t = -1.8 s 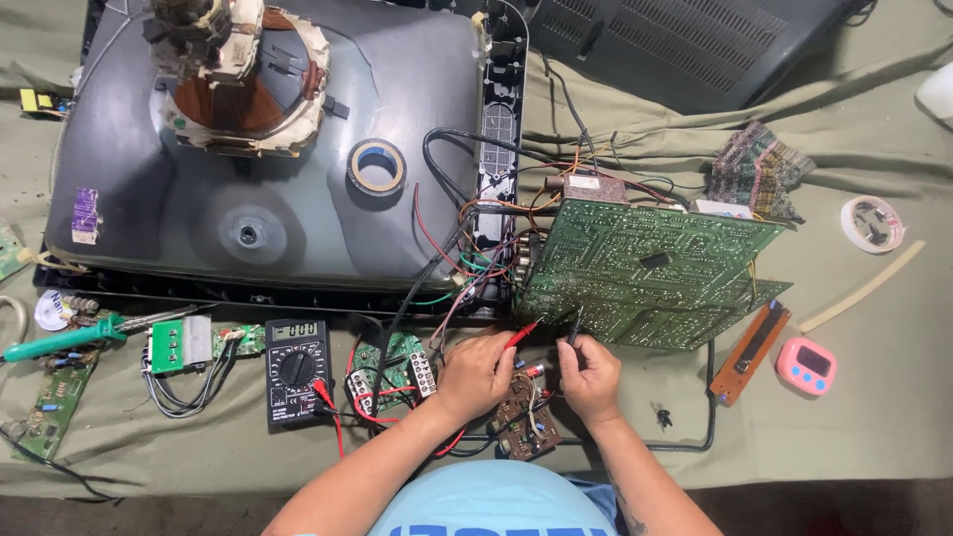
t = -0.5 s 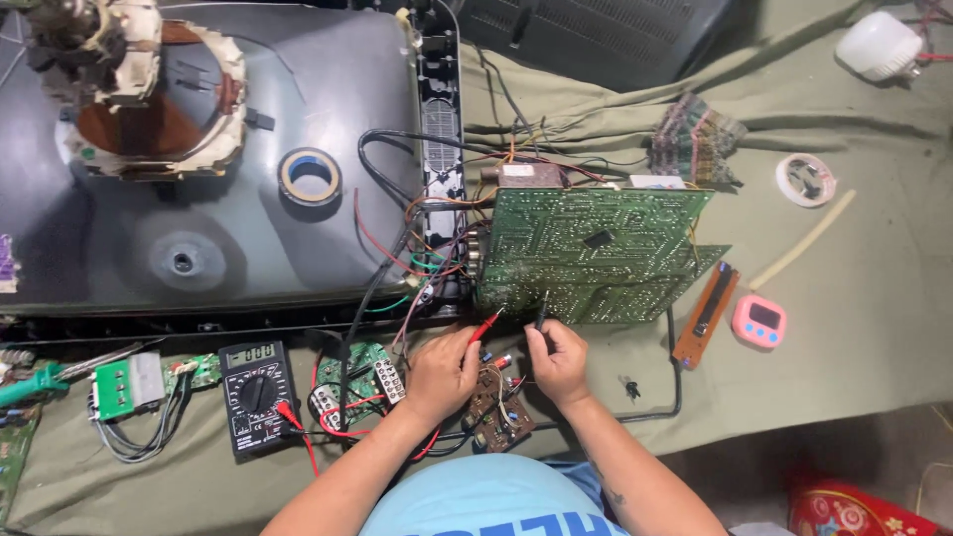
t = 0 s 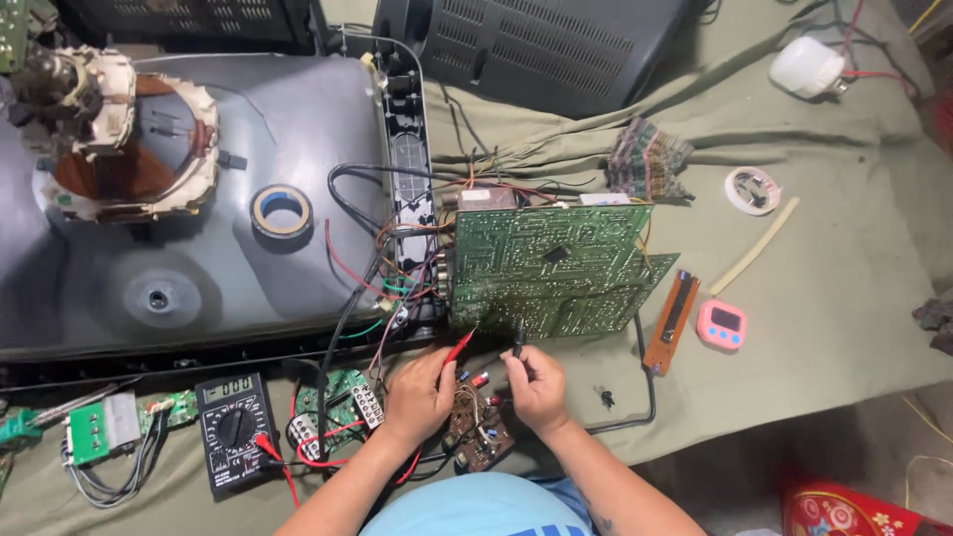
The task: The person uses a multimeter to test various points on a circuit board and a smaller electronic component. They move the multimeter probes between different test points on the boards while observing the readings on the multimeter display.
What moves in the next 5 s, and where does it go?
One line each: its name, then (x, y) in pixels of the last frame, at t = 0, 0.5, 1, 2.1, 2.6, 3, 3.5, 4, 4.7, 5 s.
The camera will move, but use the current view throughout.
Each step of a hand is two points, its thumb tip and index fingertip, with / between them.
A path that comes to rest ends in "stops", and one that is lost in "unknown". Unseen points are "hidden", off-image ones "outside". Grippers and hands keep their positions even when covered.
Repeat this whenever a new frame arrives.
red multimeter probe: (459, 347) (492, 283) (509, 245) (511, 245) (511, 246) (511, 245) (514, 244) stops
black multimeter probe: (518, 344) (543, 272) (533, 247) stops
left hand: (455, 363)/(457, 351) (489, 306)/(498, 292) (505, 267)/(517, 261) (505, 266)/(516, 259) (507, 266)/(518, 259) (509, 265)/(518, 259) (511, 265)/(520, 258) stops
right hand: (510, 354)/(503, 364) (540, 278)/(526, 277) (532, 263)/(523, 268) stops

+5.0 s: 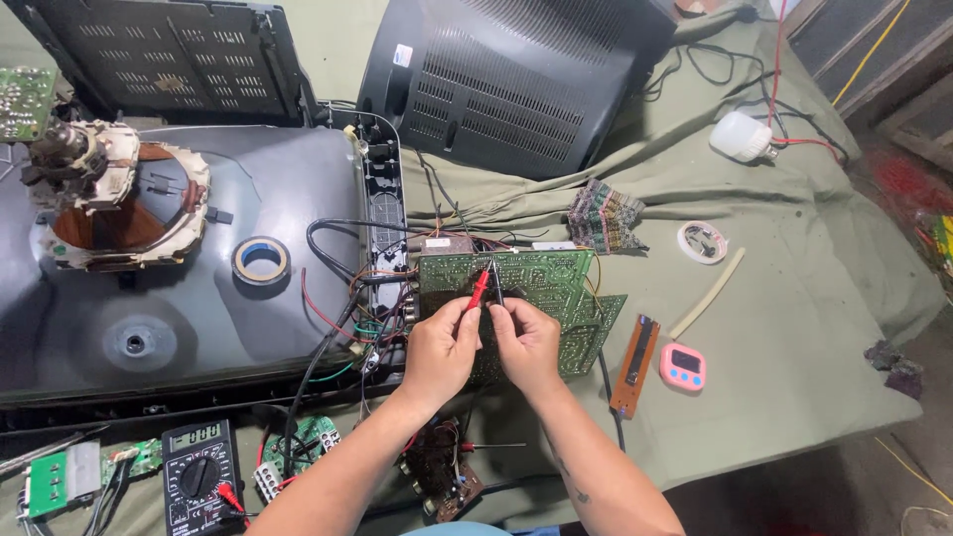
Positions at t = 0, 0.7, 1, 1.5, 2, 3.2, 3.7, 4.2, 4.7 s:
red multimeter probe: (478, 289) (478, 288) (480, 289) (486, 285) (487, 288) (495, 291) stops
black multimeter probe: (499, 290) (498, 292) (505, 290) (508, 288) (506, 290) (518, 290) stops
left hand: (474, 310)/(484, 303) (474, 310)/(484, 304) (475, 309)/(485, 304) (482, 305)/(490, 299) (483, 307)/(492, 302) (490, 311)/(498, 305) stops

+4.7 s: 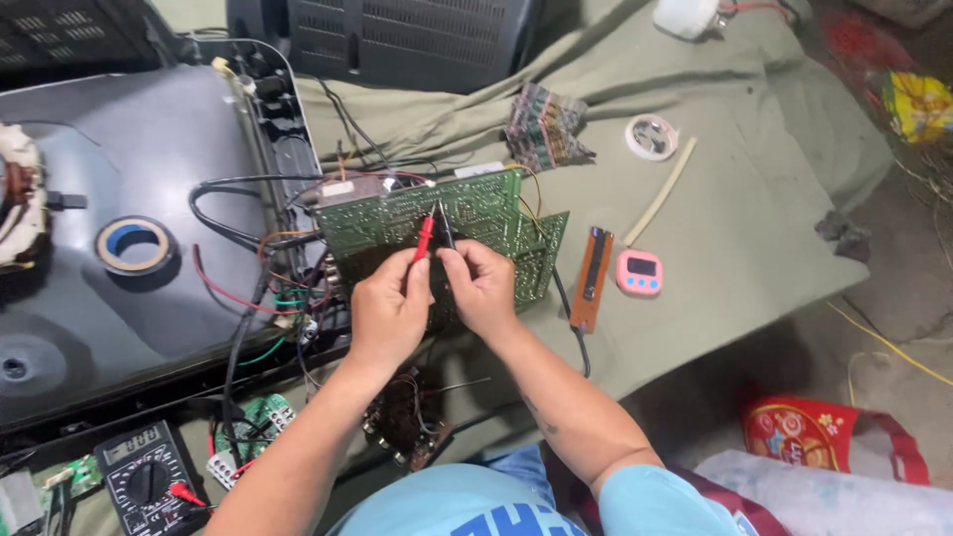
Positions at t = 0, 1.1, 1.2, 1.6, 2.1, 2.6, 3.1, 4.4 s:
red multimeter probe: (424, 237) (418, 268) (408, 294) (356, 380) (374, 367) (391, 345) stops
black multimeter probe: (448, 234) (452, 267) (466, 285) (462, 332) (440, 340) (438, 347) (439, 341) (431, 349)
left hand: (422, 263)/(433, 253) (415, 292)/(421, 280) (406, 313)/(411, 301) (358, 396)/(358, 382) (374, 390)/(369, 368) (391, 362)/(387, 348) (389, 362)/(388, 349) (380, 360)/(383, 353)
right hand: (448, 248)/(440, 258) (449, 281)/(447, 283) (463, 303)/(458, 303) (465, 350)/(458, 347) (441, 356)/(441, 351) (437, 358)/(435, 358) stops

